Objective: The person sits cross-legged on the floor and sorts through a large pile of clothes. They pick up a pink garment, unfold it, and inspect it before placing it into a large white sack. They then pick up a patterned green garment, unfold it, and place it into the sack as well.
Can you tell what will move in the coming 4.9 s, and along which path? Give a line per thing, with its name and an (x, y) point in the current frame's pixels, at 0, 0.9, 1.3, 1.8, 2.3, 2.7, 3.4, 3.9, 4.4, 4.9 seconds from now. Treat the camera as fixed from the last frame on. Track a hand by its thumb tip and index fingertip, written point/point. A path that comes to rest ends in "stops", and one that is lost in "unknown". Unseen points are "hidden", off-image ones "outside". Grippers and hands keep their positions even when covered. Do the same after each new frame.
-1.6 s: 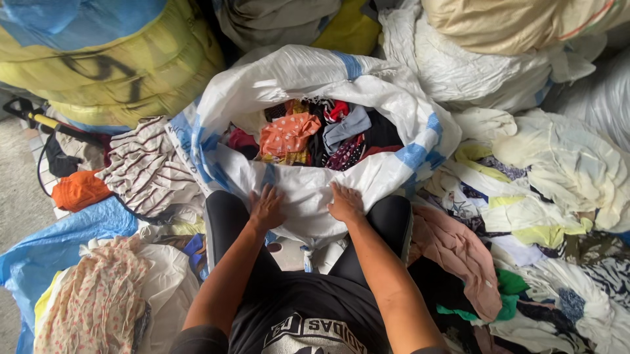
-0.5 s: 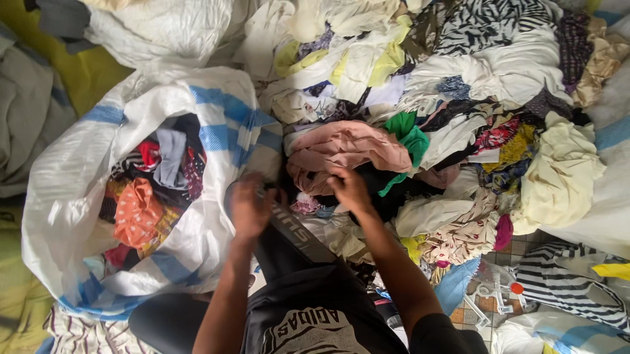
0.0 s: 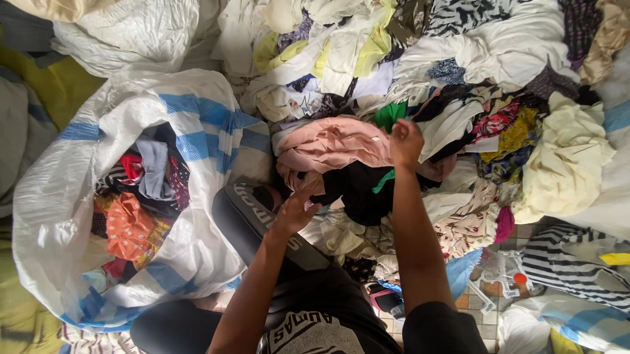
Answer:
pink garment with black trim: (330, 148) (330, 148) (325, 144) (325, 144) (435, 109) (395, 204) (202, 85) (105, 212) (145, 208) (142, 200)
green garment: (392, 116) (383, 148) (377, 149) (346, 178) stops
left hand: (329, 204)/(326, 184) (366, 145)/(366, 150) (357, 169)/(340, 163) (324, 156)/(291, 124) (321, 145)/(320, 132) (379, 197)/(401, 124) outside (133, 299)/(108, 303) (153, 283)/(125, 289) (204, 268)/(182, 263)
right hand: (393, 120)/(395, 114) (395, 169)/(390, 169) (372, 171)/(366, 160) (335, 124)/(327, 115) (565, 71)/(616, 49) (416, 199)/(391, 185) (368, 63)/(351, 51) (185, 152)/(170, 151) (214, 171)/(201, 156) (191, 223)/(178, 213)

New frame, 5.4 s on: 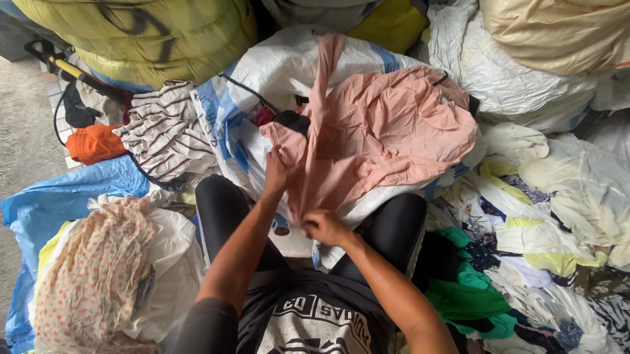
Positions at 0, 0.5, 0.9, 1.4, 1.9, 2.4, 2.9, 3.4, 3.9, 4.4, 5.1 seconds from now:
pink garment with black trim: (374, 130) (361, 134) (373, 133) (365, 170) (353, 18) (314, 123) (316, 117) (305, 122) (322, 137) (349, 146) (338, 126)
left hand: (310, 162)/(282, 142) (243, 171)/(261, 169) (294, 215)/(302, 212) (280, 178)/(276, 156) (262, 51)/outside (320, 189)/(316, 178) (361, 196)/(362, 162) (371, 187)/(370, 176) (290, 149)/(296, 141) (263, 141)/(264, 132) (215, 7)/outside
right hand: (303, 231)/(299, 230) (287, 202)/(286, 197) (289, 193)/(296, 183) (308, 282)/(306, 280) outside (414, 175)/(399, 161) (409, 185)/(394, 175) (403, 172)/(393, 174) (432, 162)/(441, 142) (521, 138)/(533, 120) (515, 29)/(516, 1)

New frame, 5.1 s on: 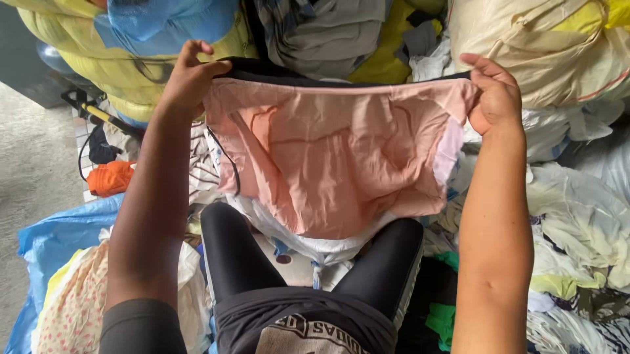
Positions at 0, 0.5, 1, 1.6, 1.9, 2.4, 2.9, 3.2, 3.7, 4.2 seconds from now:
pink garment with black trim: (330, 152) (325, 172) (321, 188) (330, 189) (329, 190) (327, 193) (327, 194) (325, 195) (324, 201) (324, 202)
left hand: (231, 62)/(210, 53) (232, 136)/(236, 122) (239, 146)/(235, 145) (310, 196)/(308, 197) (318, 209)/(316, 213) (323, 226)/(320, 224) (314, 235)/(316, 228) (312, 233)/(315, 230) (293, 223)/(302, 221) (295, 222)/(304, 220)
right hand: (470, 73)/(467, 53) (426, 122)/(425, 111) (409, 151)/(414, 141) (327, 210)/(320, 206) (324, 222)/(321, 223) (323, 225)/(323, 225) (320, 227)/(321, 226) (318, 230)/(318, 221) (316, 233)/(320, 224) (311, 232)/(312, 231)

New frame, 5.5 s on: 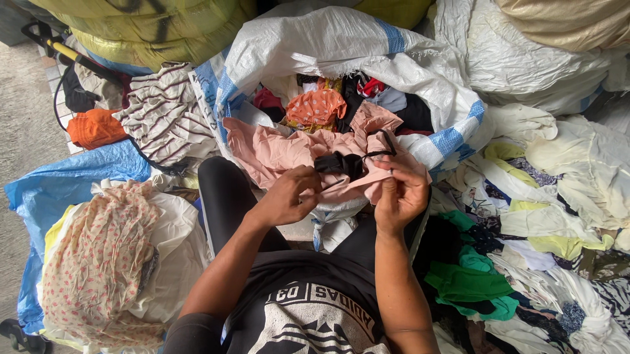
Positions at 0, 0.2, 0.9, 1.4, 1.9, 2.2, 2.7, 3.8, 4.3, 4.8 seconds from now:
pink garment with black trim: (325, 159) (330, 164) (336, 163) (340, 163) (341, 162) (340, 162) (342, 163) (346, 166) (330, 163) (327, 168)
left hand: (323, 201)/(319, 202) (331, 211)/(322, 212) (325, 197)/(323, 201) (333, 212)/(329, 205) (325, 203)/(329, 200) (329, 208)/(336, 205) (324, 202)/(335, 198) (324, 209)/(324, 206) (335, 217)/(333, 214) (320, 215)/(329, 215)
right hand: (388, 174)/(393, 181) (402, 173)/(408, 179) (354, 195)/(351, 201) (338, 203)/(333, 207) (337, 198)/(333, 197) (339, 199)/(336, 202) (336, 203)/(343, 202) (365, 200)/(364, 203) (335, 211)/(330, 217) (329, 210)/(327, 211)

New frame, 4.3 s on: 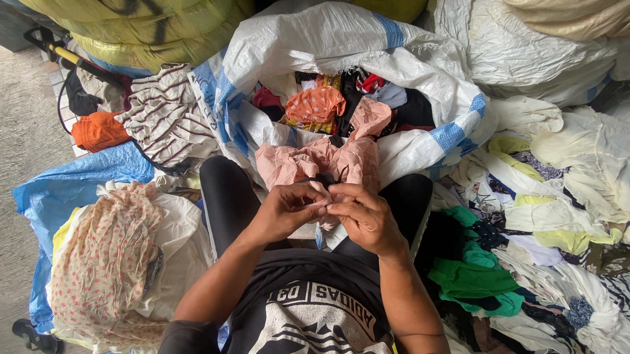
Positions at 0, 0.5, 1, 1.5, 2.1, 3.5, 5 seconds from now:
pink garment with black trim: (327, 162) (325, 166) (324, 165) (325, 165) (336, 173) (330, 168) (345, 180)
left hand: (333, 216)/(331, 213) (318, 214)/(327, 214) (320, 211)/(327, 201) (307, 198)/(316, 192) (307, 209)/(309, 204) (329, 218)/(334, 209) (320, 215)/(319, 213)
right hand: (333, 210)/(328, 216) (327, 209)/(326, 210) (330, 204)/(332, 205) (328, 205)/(330, 197) (402, 180)/(399, 175) (336, 208)/(329, 212) (416, 188)/(415, 191)

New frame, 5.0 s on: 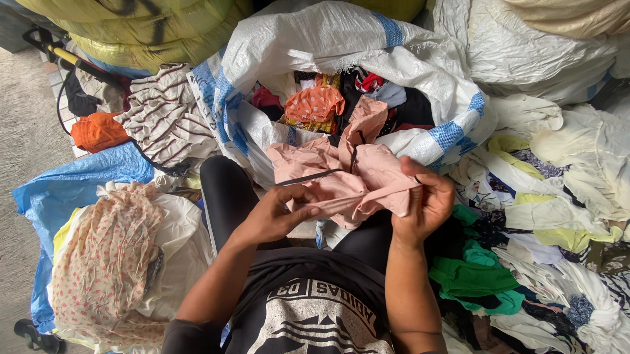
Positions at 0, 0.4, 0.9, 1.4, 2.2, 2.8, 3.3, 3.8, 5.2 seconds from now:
pink garment with black trim: (345, 177) (329, 166) (327, 167) (327, 168) (328, 168) (337, 181) (331, 172) (329, 171) (339, 186)
left hand: (320, 212)/(318, 210) (332, 209)/(328, 212) (328, 218)/(332, 210) (326, 216)/(332, 205) (312, 198)/(320, 191) (319, 213)/(319, 214) (332, 224)/(329, 221) (325, 223)/(331, 219) (312, 211)/(315, 215)
right hand: (416, 185)/(415, 187) (338, 218)/(334, 222) (338, 212)/(333, 219) (337, 204)/(332, 206) (336, 214)/(335, 210) (403, 198)/(405, 206) (338, 219)/(333, 222) (333, 214)/(328, 213) (397, 205)/(398, 203)

